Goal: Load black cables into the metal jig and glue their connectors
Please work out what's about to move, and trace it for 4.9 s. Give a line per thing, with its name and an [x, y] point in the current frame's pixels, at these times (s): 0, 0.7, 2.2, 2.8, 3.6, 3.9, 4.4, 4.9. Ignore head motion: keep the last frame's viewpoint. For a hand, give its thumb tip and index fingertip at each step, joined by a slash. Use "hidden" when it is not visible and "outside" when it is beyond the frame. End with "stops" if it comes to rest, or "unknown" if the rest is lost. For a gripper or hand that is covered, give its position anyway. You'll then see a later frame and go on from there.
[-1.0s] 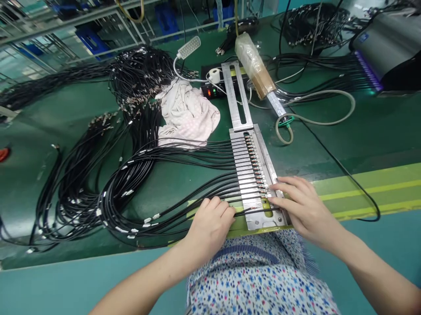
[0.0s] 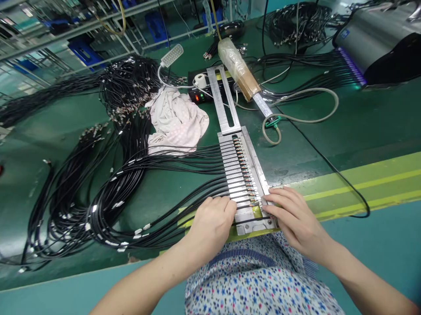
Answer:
black cable with metal connector: [237, 223] [237, 223] [237, 223] [220, 217] [220, 218] [220, 216] [224, 216] [226, 213]
left hand: [229, 208]/[229, 217] [228, 208]/[234, 215] [225, 223]/[234, 209] [213, 219]/[215, 225] [208, 221]/[213, 229] [208, 218]/[215, 223] [212, 221]/[219, 226] [215, 225]/[235, 210]
right hand: [279, 216]/[263, 209] [285, 206]/[264, 200] [261, 206]/[248, 208] [286, 207]/[266, 201] [281, 208]/[260, 205] [277, 209]/[257, 207] [276, 208]/[257, 205] [270, 210]/[249, 211]

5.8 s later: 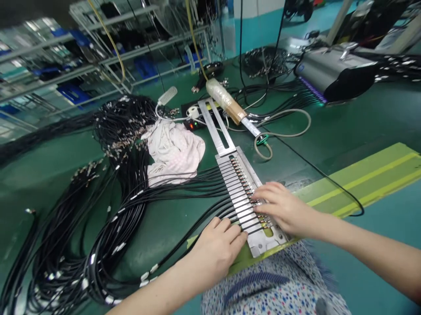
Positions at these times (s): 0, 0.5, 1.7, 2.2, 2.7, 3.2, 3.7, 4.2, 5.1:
black glue syringe with white label and hose: [251, 128] [252, 122] outside [394, 114] [332, 110] [284, 127] [266, 142] stops
tape-wrapped cardboard tube: [226, 101] [226, 101] hidden [234, 120] [229, 116] [231, 111] stops
left hand: [235, 246]/[247, 233] [229, 150]/[240, 137] unknown
right hand: [269, 207]/[255, 213] [251, 128]/[254, 124] outside [380, 111]/[363, 106] [310, 111]/[305, 109] [254, 137]/[259, 136] [244, 149]/[250, 145] stops

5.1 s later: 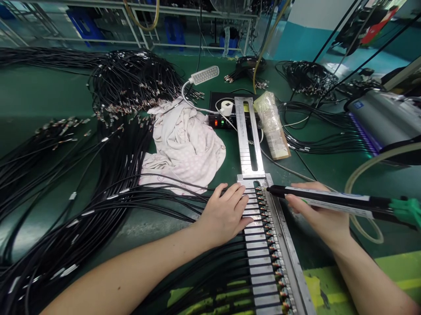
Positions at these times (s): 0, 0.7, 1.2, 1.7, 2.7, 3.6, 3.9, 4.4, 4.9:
black glue syringe with white label and hose: [329, 200] [329, 200] [331, 203] [334, 205] [344, 210] [331, 208] [332, 209] [332, 209] [337, 213]
right hand: [287, 193]/[292, 187] [287, 194]/[291, 188] [288, 195]/[293, 190] [291, 196]/[295, 192] [298, 197]/[303, 193] [288, 197]/[293, 194] [289, 198]/[293, 196] [291, 198]/[295, 196] [292, 201]/[295, 198]

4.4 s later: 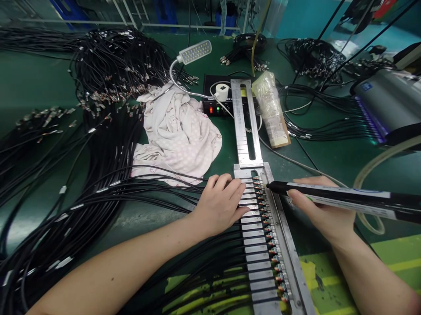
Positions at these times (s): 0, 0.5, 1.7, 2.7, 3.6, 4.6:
black glue syringe with white label and hose: [334, 197] [339, 201] [335, 201] [349, 205] [342, 202] [361, 204]
left hand: [249, 207]/[245, 187] [249, 207]/[248, 189] [248, 208]/[248, 189] [248, 207]/[248, 190] [248, 206]/[249, 192] [247, 207]/[250, 198]
right hand: [290, 187]/[294, 184] [291, 190]/[294, 187] [290, 190]/[293, 188] [297, 191]/[301, 189] [292, 193]/[298, 194] [308, 193]/[313, 189]

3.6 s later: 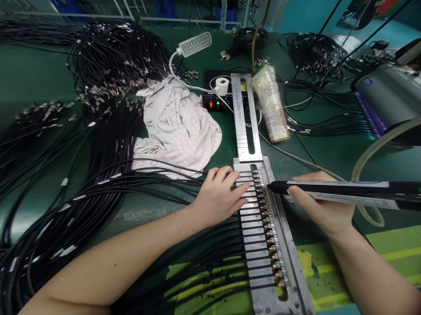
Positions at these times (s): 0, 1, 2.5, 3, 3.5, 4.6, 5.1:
black glue syringe with white label and hose: [338, 192] [356, 193] [344, 201] [344, 202] [356, 211] [348, 210] [348, 210]
left hand: [247, 198]/[248, 185] [246, 199]/[249, 190] [245, 198]/[247, 191] [245, 198]/[246, 191] [246, 201]/[247, 196] stops
right hand: [290, 184]/[296, 185] [305, 184]/[310, 180] [294, 192]/[300, 189] [294, 191]/[301, 189] [302, 197]/[307, 193] [298, 198]/[302, 196] [298, 198]/[303, 196]

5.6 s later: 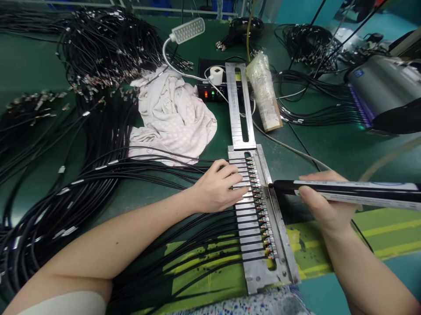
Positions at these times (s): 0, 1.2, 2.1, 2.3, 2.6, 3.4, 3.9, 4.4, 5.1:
black glue syringe with white label and hose: hidden [335, 189] [355, 201] [358, 202] [343, 200] [338, 200] [338, 201] [347, 205] [341, 208]
left hand: [242, 194]/[246, 188] [243, 198]/[244, 188] [243, 203]/[244, 192] [243, 204]/[244, 194] [243, 205]/[243, 193] [243, 204]/[243, 193] [243, 205]/[243, 193] [242, 210]/[246, 198] [242, 208]/[245, 198]

